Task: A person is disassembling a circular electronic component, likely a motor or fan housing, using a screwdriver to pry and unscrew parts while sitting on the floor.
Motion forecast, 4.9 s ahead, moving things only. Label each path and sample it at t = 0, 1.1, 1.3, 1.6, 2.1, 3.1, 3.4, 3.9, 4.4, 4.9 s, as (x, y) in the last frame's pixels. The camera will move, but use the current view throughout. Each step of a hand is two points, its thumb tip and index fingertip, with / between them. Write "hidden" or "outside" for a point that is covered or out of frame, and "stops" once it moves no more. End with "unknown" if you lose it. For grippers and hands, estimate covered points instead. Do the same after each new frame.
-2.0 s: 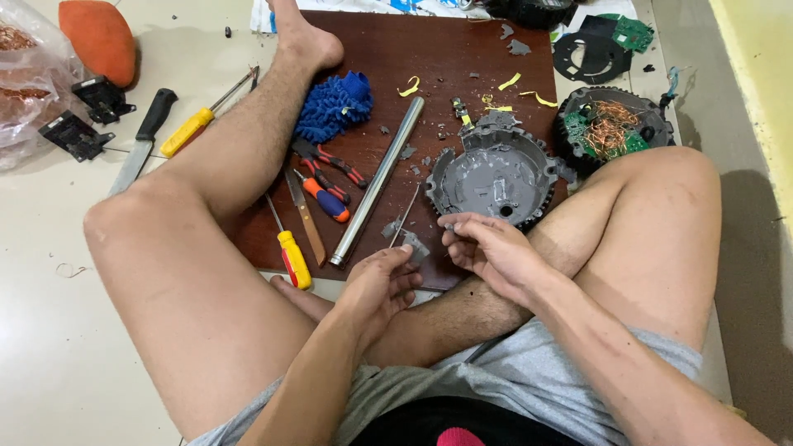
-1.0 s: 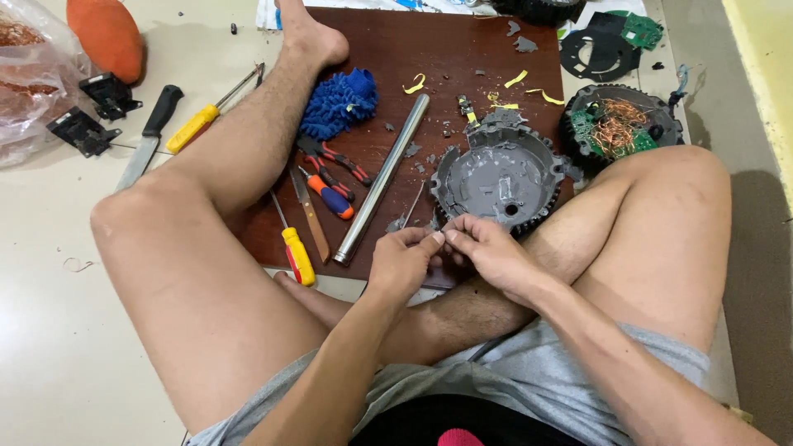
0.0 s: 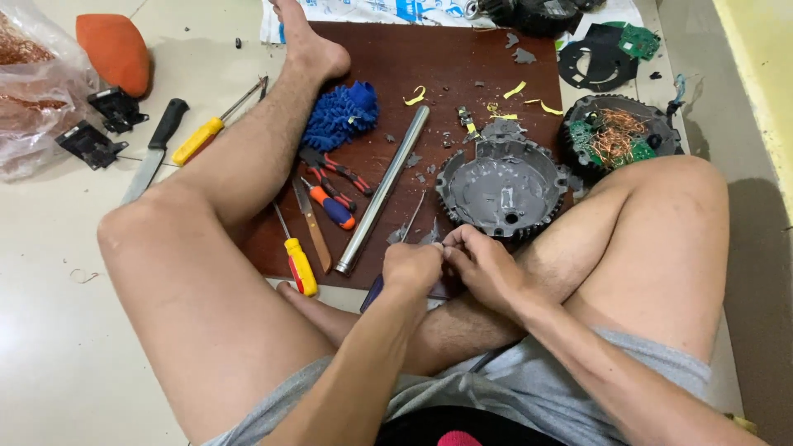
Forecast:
round gray motor housing: (502, 190) (502, 190) (502, 190) (502, 190) (502, 190) (502, 190) (502, 190) (480, 200) (487, 191) (465, 200)
blue-handled screwdriver: (403, 239) (403, 239) (403, 239) (403, 239) (403, 239) (409, 241) (396, 250) (413, 227) (440, 226) (427, 221)
left hand: (442, 251)/(438, 263) (442, 249)/(440, 234) (447, 246)/(442, 236) (436, 249)/(434, 245) (435, 255)/(434, 253) (406, 267)/(396, 259) (387, 278)/(374, 266) (406, 239)/(411, 234) (437, 251)/(440, 249) (427, 250)/(432, 232)
right hand: (442, 255)/(442, 253) (455, 237)/(446, 231) (452, 235)/(445, 230) (447, 247)/(441, 243) (447, 251)/(440, 250) (531, 144)/(524, 143) (604, 116)/(598, 116) (519, 176)/(544, 158) (527, 183)/(544, 166) (494, 154)/(500, 175)

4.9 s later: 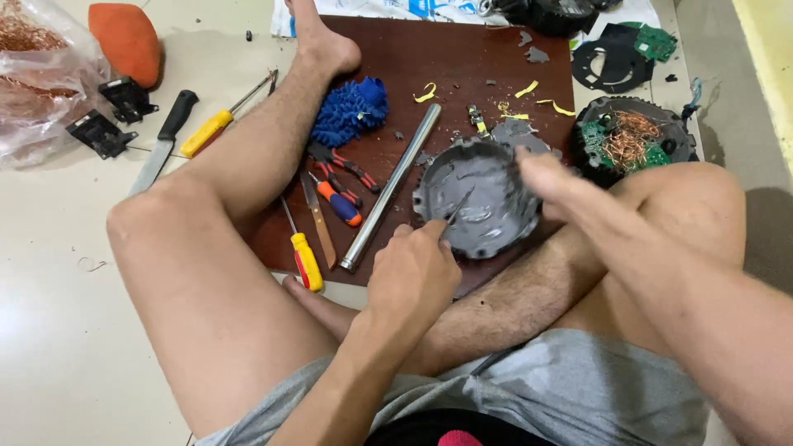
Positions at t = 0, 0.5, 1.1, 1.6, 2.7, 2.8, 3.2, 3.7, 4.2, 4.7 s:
round gray motor housing: (477, 198) (453, 215) (460, 223) (461, 219) (461, 217) (460, 218) (461, 217) (461, 217) (460, 224) (462, 229)
blue-handled screwdriver: (447, 221) (446, 256) (452, 257) (457, 257) (462, 247) (471, 249) (464, 250) (466, 246) (463, 263) (459, 281)
left hand: (438, 248)/(443, 230) (433, 270)/(443, 263) (447, 282)/(447, 293) (448, 299)/(450, 277) (448, 286)/(453, 256) (462, 264)/(463, 257) (449, 290)/(456, 257) (441, 275)/(450, 273) (428, 262)/(432, 275) (445, 302)/(447, 300)
right hand: (507, 153)/(513, 174) (493, 162)/(491, 195) (490, 174)/(494, 186) (497, 171)/(498, 177) (496, 171)/(497, 182) (495, 170)/(498, 181) (493, 171)/(497, 181) (496, 171)/(498, 186) (492, 174)/(495, 189) (497, 179)/(499, 193)

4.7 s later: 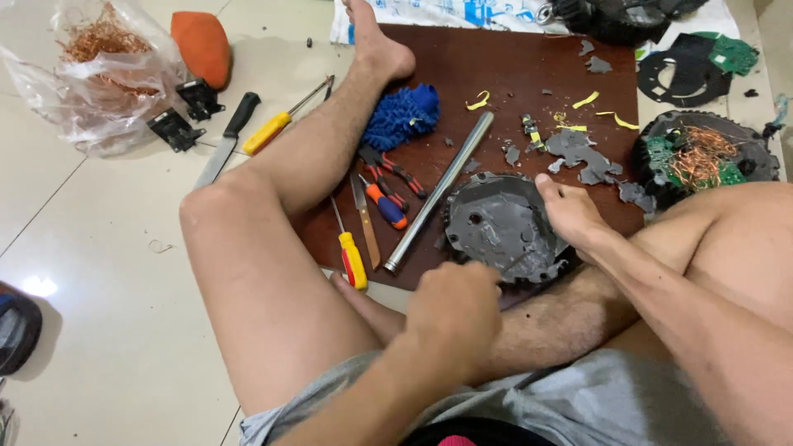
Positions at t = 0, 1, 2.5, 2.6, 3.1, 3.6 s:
blue-handled screwdriver: (502, 281) (507, 269) hidden hidden (512, 254) (519, 254)
left hand: (483, 302)/(485, 301) (492, 285)/(493, 299) (507, 276)/(506, 276) (497, 284)/(498, 285) (498, 296)/(501, 267) (508, 292)/(504, 286)
right hand: (545, 181)/(545, 195) (554, 170)/(554, 189) (559, 174)/(556, 191) (561, 177)/(559, 195) (525, 228)/(542, 212) (543, 229)/(557, 235)

